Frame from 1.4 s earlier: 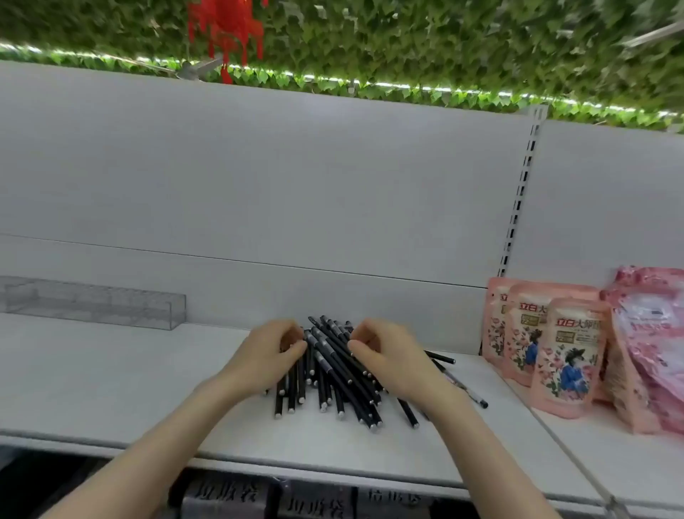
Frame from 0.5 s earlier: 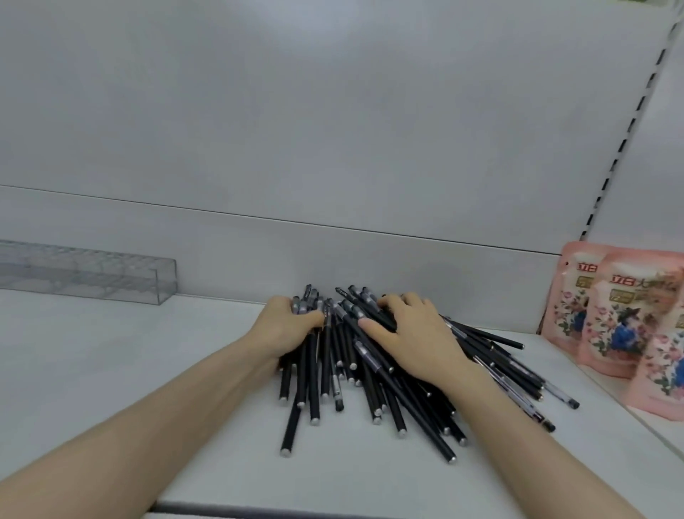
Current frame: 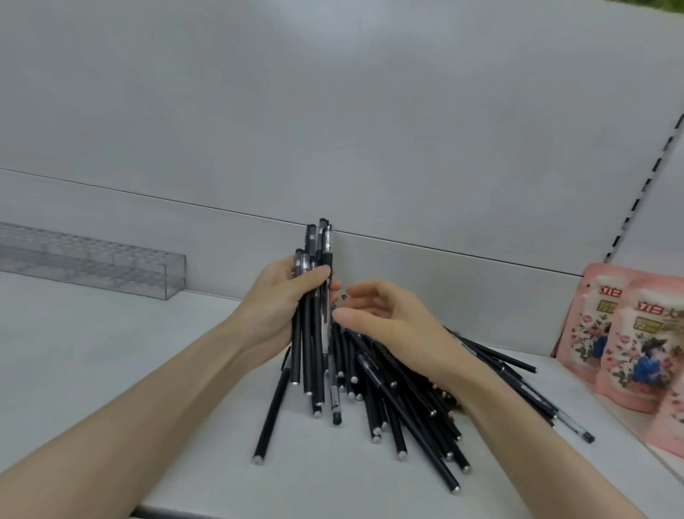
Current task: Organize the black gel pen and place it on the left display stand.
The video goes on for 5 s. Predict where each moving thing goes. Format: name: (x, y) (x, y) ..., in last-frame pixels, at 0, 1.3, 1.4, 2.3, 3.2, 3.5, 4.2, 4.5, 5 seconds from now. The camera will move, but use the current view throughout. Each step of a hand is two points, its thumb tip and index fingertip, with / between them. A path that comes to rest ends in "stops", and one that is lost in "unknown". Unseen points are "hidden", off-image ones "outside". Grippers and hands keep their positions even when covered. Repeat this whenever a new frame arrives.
bundle of black gel pens: (313, 310) (335, 304) (335, 303) (403, 306) (398, 331) (407, 322) (419, 315) (418, 316) (407, 322)
clear-barreled gel pen with black cap: (332, 385) (332, 385) (332, 385) (332, 385) (307, 374) (317, 372) stops
left hand: (327, 268)/(331, 267) (377, 283)/(367, 273) (376, 290)/(368, 269) (319, 338)/(289, 320) (313, 348)/(306, 336) (330, 296)/(331, 284) (333, 356)/(322, 322) (329, 330)/(297, 325) (358, 332)/(344, 311)
right hand: (332, 314)/(339, 293) (309, 335)/(294, 335) (312, 337)/(295, 343) (370, 294)/(385, 302) (368, 313)/(362, 323) (376, 301)/(371, 305) (386, 301)/(388, 305) (382, 299)/(388, 309) (375, 307)/(381, 320)

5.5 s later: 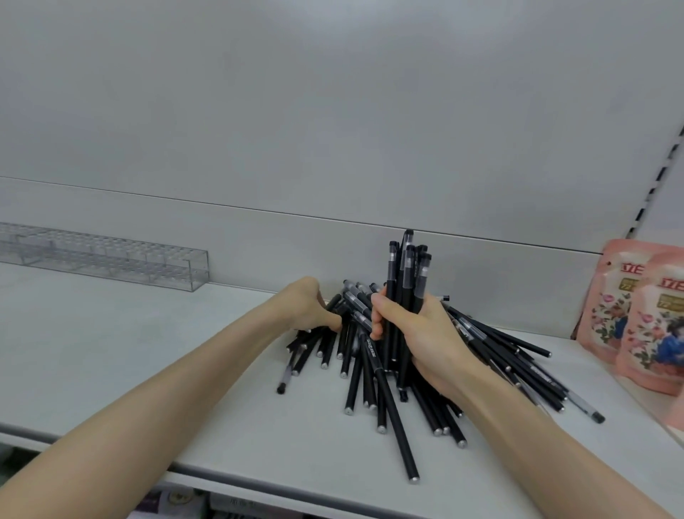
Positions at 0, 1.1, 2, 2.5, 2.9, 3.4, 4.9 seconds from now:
bundle of black gel pens: (403, 307) (386, 296) (334, 308) (316, 318) (313, 322) (339, 286) outside
clear-barreled gel pen with black cap: (295, 358) hidden (259, 349) stops
left hand: (341, 325)/(324, 321) (382, 274)/(403, 277) (376, 286)/(370, 234) (349, 303)/(343, 245) (353, 298)/(349, 241) (366, 238)/(362, 201) outside
right hand: (372, 294)/(373, 308) (358, 303)/(348, 283) (289, 330)/(293, 313) (289, 343)/(287, 338) (283, 347)/(286, 335) (304, 301)/(306, 299) outside

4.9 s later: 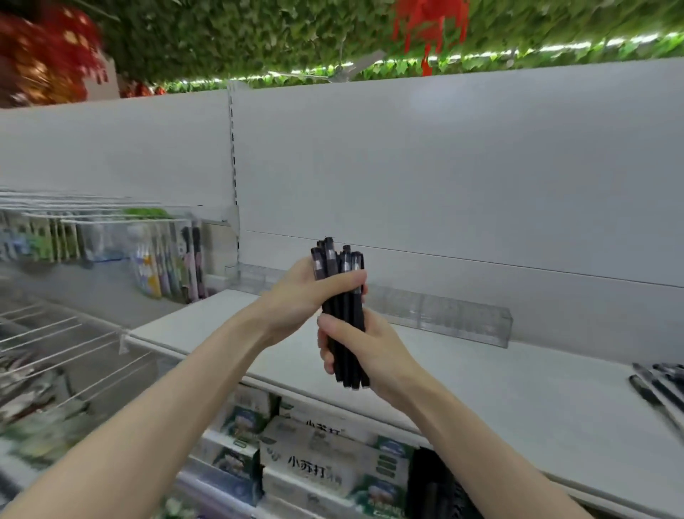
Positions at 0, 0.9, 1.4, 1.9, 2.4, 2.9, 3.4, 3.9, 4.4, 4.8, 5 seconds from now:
bundle of black gel pens: (343, 316) (229, 287) (252, 313) (250, 318) (257, 320) (257, 320) hidden hidden hidden hidden hidden
left hand: (366, 272)/(364, 288) (241, 271)/(226, 281) (247, 291)/(256, 290) (239, 304)/(255, 296) (262, 262)/(273, 262) (484, 400)/(487, 398) outside outside outside outside outside
right hand: (317, 318)/(323, 331) (225, 279)/(217, 287) (252, 299)/(275, 286) (254, 307)/(268, 304) (300, 272)/(309, 272) (553, 423)/(545, 426) outside outside outside outside outside

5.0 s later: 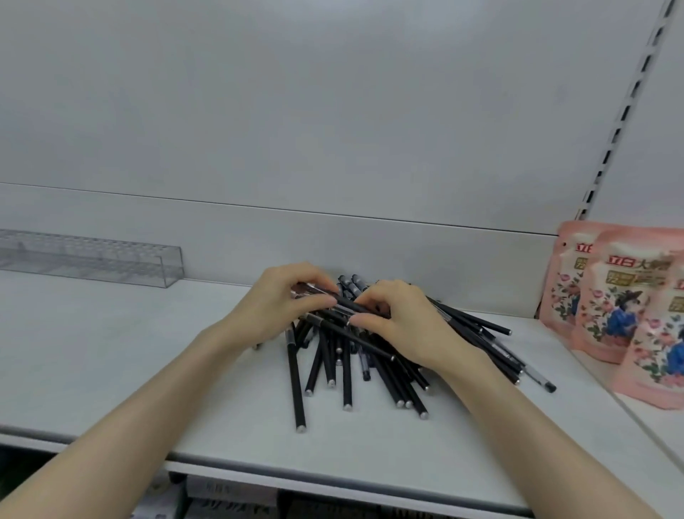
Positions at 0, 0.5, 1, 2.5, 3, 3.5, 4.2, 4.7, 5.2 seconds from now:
bundle of black gel pens: (347, 306) (369, 304) (389, 298) (355, 303) (365, 302) (368, 303) stops
left hand: (333, 298)/(338, 290) (311, 322)/(320, 311) (300, 310)/(305, 284) (343, 261)/(354, 226) (306, 350)/(280, 327) (335, 259)/(329, 236) (313, 327)/(280, 306) (313, 335)/(291, 317) (311, 328)/(288, 331)
right hand: (347, 313)/(351, 314) (352, 304)/(366, 320) (368, 299)/(377, 320) (325, 295)/(324, 311) (333, 275)/(337, 299) (336, 278)/(318, 297) (344, 281)/(338, 288) (340, 284)/(331, 292) (339, 284)/(332, 296)

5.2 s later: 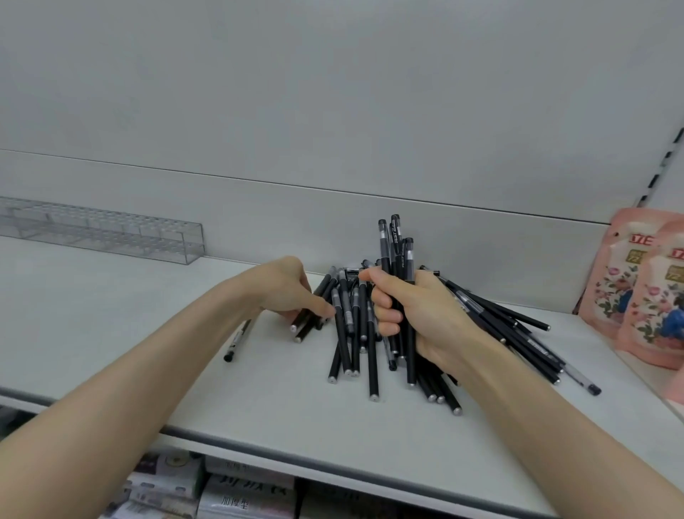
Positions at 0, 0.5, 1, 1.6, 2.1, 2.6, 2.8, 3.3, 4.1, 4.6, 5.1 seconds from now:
bundle of black gel pens: (398, 294) (396, 296) (394, 298) (433, 274) (433, 271) (431, 275) (424, 279) (411, 285) (413, 288) (437, 281) (429, 289)
left hand: (334, 313)/(309, 315) (302, 305)/(300, 306) (282, 296)/(287, 310) (355, 272)/(373, 287) (373, 273)/(392, 303) (405, 299)/(373, 346) (326, 271)/(305, 297) (334, 275)/(320, 299) (381, 308)/(369, 326) (372, 311)/(329, 320) (357, 306)/(335, 309)
right hand: (367, 268)/(358, 280) (363, 272)/(358, 282) (360, 275)/(353, 290) (406, 239)/(410, 258) (397, 235)/(415, 265) (395, 235)/(408, 267) (396, 242)/(389, 267) (371, 255)/(367, 266) (367, 261)/(373, 275) (398, 253)/(408, 276) (383, 264)/(393, 283)

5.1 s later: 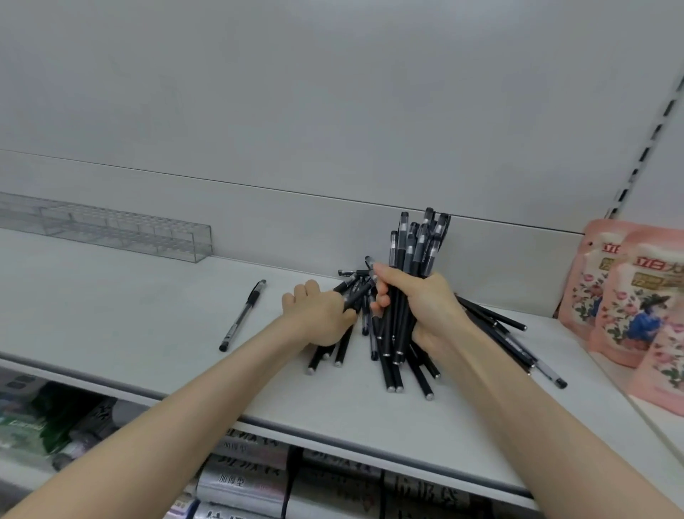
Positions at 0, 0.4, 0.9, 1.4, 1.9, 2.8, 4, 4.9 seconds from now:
bundle of black gel pens: (410, 287) (409, 284) (402, 279) (385, 277) (308, 290) outside outside outside
left hand: (348, 303)/(329, 306) (324, 263)/(330, 275) (362, 287)/(369, 310) (363, 301)/(356, 329) (341, 238)/(339, 203) outside/(32, 172) outside outside
right hand: (371, 264)/(378, 281) (373, 260)/(377, 279) (364, 262)/(373, 283) (352, 255)/(349, 250) (269, 303)/(275, 287) outside outside outside

